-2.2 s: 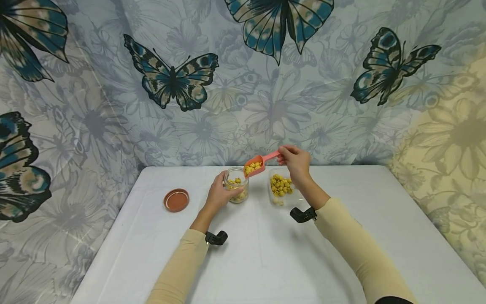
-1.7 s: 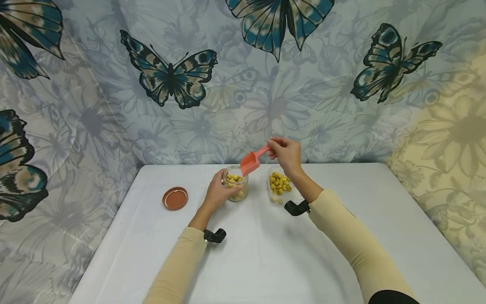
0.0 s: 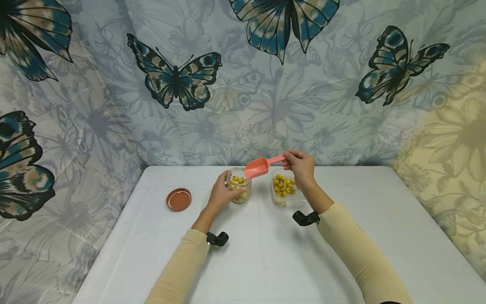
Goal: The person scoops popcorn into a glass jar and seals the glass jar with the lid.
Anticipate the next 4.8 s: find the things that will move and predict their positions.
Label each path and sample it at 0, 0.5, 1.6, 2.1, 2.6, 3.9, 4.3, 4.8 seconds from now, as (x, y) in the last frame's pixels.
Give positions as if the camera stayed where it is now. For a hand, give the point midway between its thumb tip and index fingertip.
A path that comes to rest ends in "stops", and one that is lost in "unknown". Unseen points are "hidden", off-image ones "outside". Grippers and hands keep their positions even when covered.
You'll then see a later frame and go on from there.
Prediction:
pink plastic scoop: (263, 165) (265, 164) (279, 159) (285, 159) (291, 162) (303, 173) (307, 177) (305, 183)
left hand: (244, 179) (244, 179) (249, 167) (256, 165) (265, 168) (285, 186) stops
right hand: (291, 152) (296, 151) (312, 147) (318, 146) (324, 149) (334, 158) (335, 161) (328, 165)

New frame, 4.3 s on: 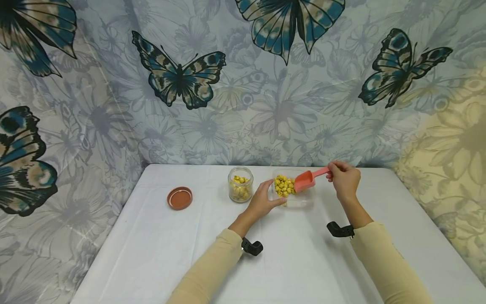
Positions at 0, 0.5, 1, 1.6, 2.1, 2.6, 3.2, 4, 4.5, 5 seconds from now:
pink plastic scoop: (309, 178) (307, 184) (300, 181) (294, 183) (295, 183) (298, 182) (301, 183) (302, 184) (302, 182) (301, 178)
right hand: (337, 162) (330, 166) (329, 170) (319, 171) (320, 171) (325, 173) (329, 175) (332, 176) (334, 175) (333, 170)

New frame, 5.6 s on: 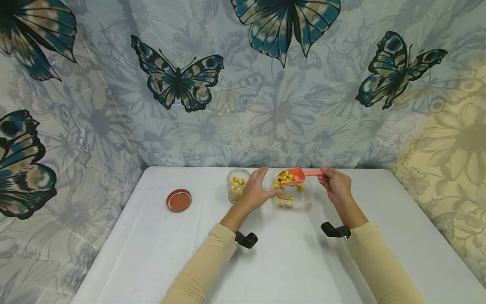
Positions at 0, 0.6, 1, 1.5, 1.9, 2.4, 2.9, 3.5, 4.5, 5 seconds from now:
pink plastic scoop: (298, 175) (297, 172) (294, 170) (290, 167) (283, 165) (276, 163) (268, 166) (265, 168) (256, 167) (254, 166)
left hand: (282, 179) (276, 174) (271, 170) (265, 167) (259, 169) (250, 171) (245, 175) (243, 180) stops
right hand: (330, 167) (329, 164) (326, 160) (321, 157) (315, 155) (308, 155) (300, 157) (296, 158) (282, 148) (276, 144)

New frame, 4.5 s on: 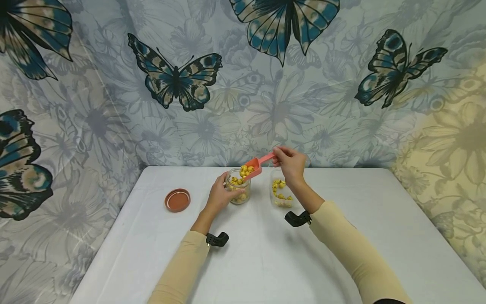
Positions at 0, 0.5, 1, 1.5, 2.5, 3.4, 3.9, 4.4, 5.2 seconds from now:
pink plastic scoop: (255, 166) (253, 166) (254, 165) (255, 164) (258, 166) (270, 168) (284, 171) (293, 176) (300, 183)
right hand: (281, 147) (275, 144) (272, 142) (272, 142) (283, 147) (301, 152) (316, 158) (324, 164) (330, 170)

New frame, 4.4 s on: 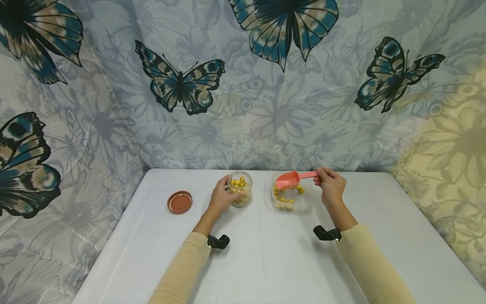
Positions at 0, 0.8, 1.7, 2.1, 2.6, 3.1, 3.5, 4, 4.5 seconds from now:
pink plastic scoop: (294, 178) (301, 185) (296, 187) stops
right hand: (325, 168) (330, 173) (330, 178) (335, 177) (332, 169) (316, 162) (297, 164) (274, 171) (259, 180)

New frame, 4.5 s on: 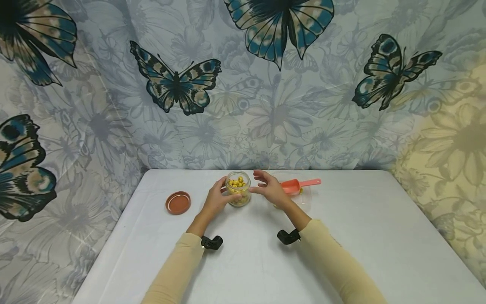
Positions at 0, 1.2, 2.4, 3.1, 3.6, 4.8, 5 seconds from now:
round brown jar lid: (178, 203) (178, 203) hidden (180, 201) (182, 197) (194, 190) (197, 189)
left hand: (242, 185) (238, 186) (199, 190) (183, 206) (185, 201) (198, 190) (202, 190)
right hand: (257, 180) (244, 186) stops

